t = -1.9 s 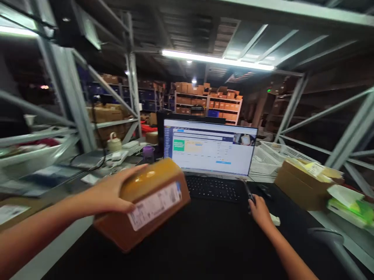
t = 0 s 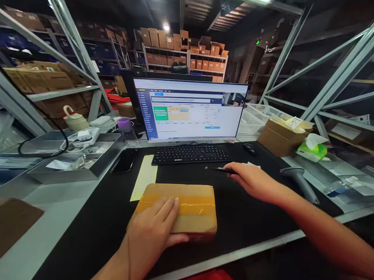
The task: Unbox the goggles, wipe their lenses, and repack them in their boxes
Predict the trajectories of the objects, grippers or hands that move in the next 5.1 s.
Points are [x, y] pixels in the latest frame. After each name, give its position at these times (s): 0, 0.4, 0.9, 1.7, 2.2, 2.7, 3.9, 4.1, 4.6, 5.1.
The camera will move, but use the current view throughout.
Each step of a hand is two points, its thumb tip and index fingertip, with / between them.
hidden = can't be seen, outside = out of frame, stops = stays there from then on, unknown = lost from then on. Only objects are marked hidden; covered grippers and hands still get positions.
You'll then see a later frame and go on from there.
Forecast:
taped brown cardboard shipping box: [178, 212] [178, 211] [176, 212] [173, 218] [179, 211] [177, 211] [179, 223] [184, 218] [178, 214] [176, 213]
black utility knife: [222, 169] [198, 177] [197, 178] [187, 200] [235, 197] [198, 177] [206, 175] [223, 187] [218, 188] [219, 187]
left hand: [190, 237]/[178, 203] [192, 233]/[179, 202] [177, 231]/[175, 214] [169, 235]/[164, 225] [181, 228]/[174, 203] [199, 236]/[189, 210] [174, 269]/[191, 238] [179, 201]/[185, 178] [180, 194]/[184, 185] [180, 191]/[185, 184]
right hand: [234, 175]/[226, 169] [198, 199]/[194, 182] [198, 195]/[197, 182] [205, 210]/[196, 202] [249, 195]/[232, 196] [195, 189]/[193, 183] [205, 181]/[201, 178] [228, 191]/[218, 185] [232, 179]/[222, 175] [237, 180]/[225, 178]

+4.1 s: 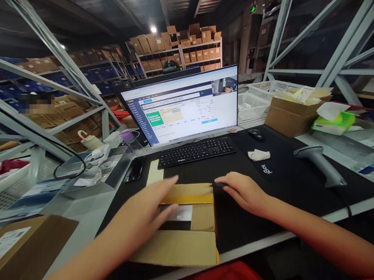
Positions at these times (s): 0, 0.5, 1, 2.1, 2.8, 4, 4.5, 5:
taped brown cardboard shipping box: [178, 222] [185, 215] [180, 215] [148, 232] [150, 228] [122, 229] [137, 231] [121, 241]
black utility knife: [220, 184] [218, 184] [218, 184] [178, 247] [195, 212] hidden hidden hidden
goggles box sleeve with goggle print: [181, 213] [181, 213] [181, 213] [151, 209] [151, 207] [144, 201] [159, 210] [167, 206]
left hand: [172, 205]/[177, 181] [179, 196]/[183, 187] [179, 193]/[184, 186] [156, 193]/[153, 193] [148, 188]/[149, 179] [149, 187]/[155, 170] [130, 175]/[151, 171] [131, 173]/[150, 180]
right hand: [224, 187]/[215, 183] [232, 173]/[220, 171] [236, 174]/[223, 173] [204, 242]/[185, 230] [224, 222]/[203, 209] [187, 179]/[179, 178] [186, 238]/[178, 204] [199, 238]/[189, 184]

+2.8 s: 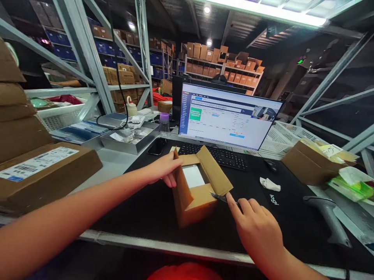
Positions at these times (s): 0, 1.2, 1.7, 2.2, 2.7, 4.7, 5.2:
taped brown cardboard shipping box: [198, 188] [190, 183] [192, 193] [196, 194] [214, 200] [163, 185] [128, 169]
goggles box sleeve with goggle print: [193, 176] [193, 168] [192, 182] [199, 182] hidden [210, 186] [210, 186]
translucent white plastic pouch: hidden hidden hidden hidden hidden [149, 183] [149, 135]
left hand: [185, 163]/[182, 158] [183, 163]/[189, 153] [171, 147]/[181, 153] [178, 146]/[184, 158] [227, 163]/[212, 139] [132, 177]/[141, 181] [110, 178]/[126, 178]
right hand: [245, 214]/[228, 198] [225, 169]/[217, 166] [206, 214]/[204, 186] [212, 222]/[214, 176] [236, 205]/[234, 172] [156, 171]/[152, 157] [164, 127]/[170, 124]

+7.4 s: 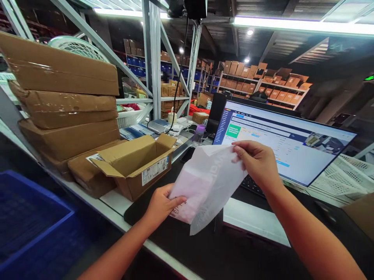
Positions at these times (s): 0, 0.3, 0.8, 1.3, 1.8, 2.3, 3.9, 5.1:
goggles box sleeve with goggle print: [255, 223] [255, 223] [255, 223] [285, 218] [245, 171] [211, 159] [253, 203] [261, 211]
silver and red inner box tray: hidden hidden hidden [279, 219] hidden hidden [265, 211] hidden
translucent white plastic pouch: [207, 185] [206, 187] [194, 185] [198, 195] stops
small white tag: hidden hidden hidden [231, 206] [231, 206] [227, 207] [326, 229] [317, 225]
left hand: [187, 196]/[181, 198] [188, 197]/[183, 198] [199, 199]/[197, 179] [236, 242]/[238, 184] [231, 186]/[219, 161] [207, 160]/[203, 158] [237, 206]/[240, 181] [254, 200]/[248, 202]
right hand: [233, 146]/[230, 145] [230, 146]/[227, 145] [255, 239]/[239, 191] [266, 230]/[286, 194] [281, 216]/[276, 208] [229, 216]/[228, 206] [308, 226]/[307, 215] [303, 225]/[306, 233]

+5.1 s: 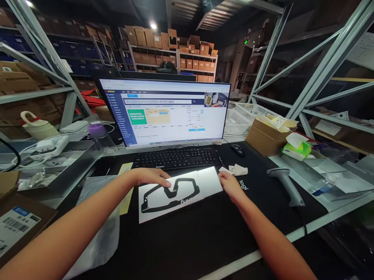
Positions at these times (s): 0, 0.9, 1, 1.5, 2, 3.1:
goggles box sleeve with goggle print: [178, 194] [134, 194] [108, 193] [110, 196] [117, 178] [124, 186]
silver and red inner box tray: hidden [204, 184] [203, 183] [208, 181] [194, 227] [184, 227]
blue and white paper cards: hidden hidden hidden hidden [196, 185] [191, 191]
left hand: [170, 187]/[171, 190] [108, 207]/[105, 173] [91, 204]/[81, 171] [92, 230]/[118, 167] [118, 177]/[94, 160] [164, 260]/[167, 233]
right hand: [217, 178]/[220, 182] [217, 194]/[214, 168] [216, 194]/[213, 168] [220, 192]/[221, 164] [219, 248]/[207, 279] [199, 200]/[187, 177]

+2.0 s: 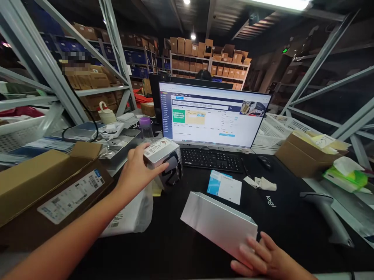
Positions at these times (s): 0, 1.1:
goggles box sleeve with goggle print: [164, 163] [168, 171]
blue and white paper cards: [224, 187] [218, 191]
left hand: [166, 162]/[151, 144] [194, 243]/[201, 220]
right hand: [241, 254]/[232, 276] [224, 201]/[217, 177]

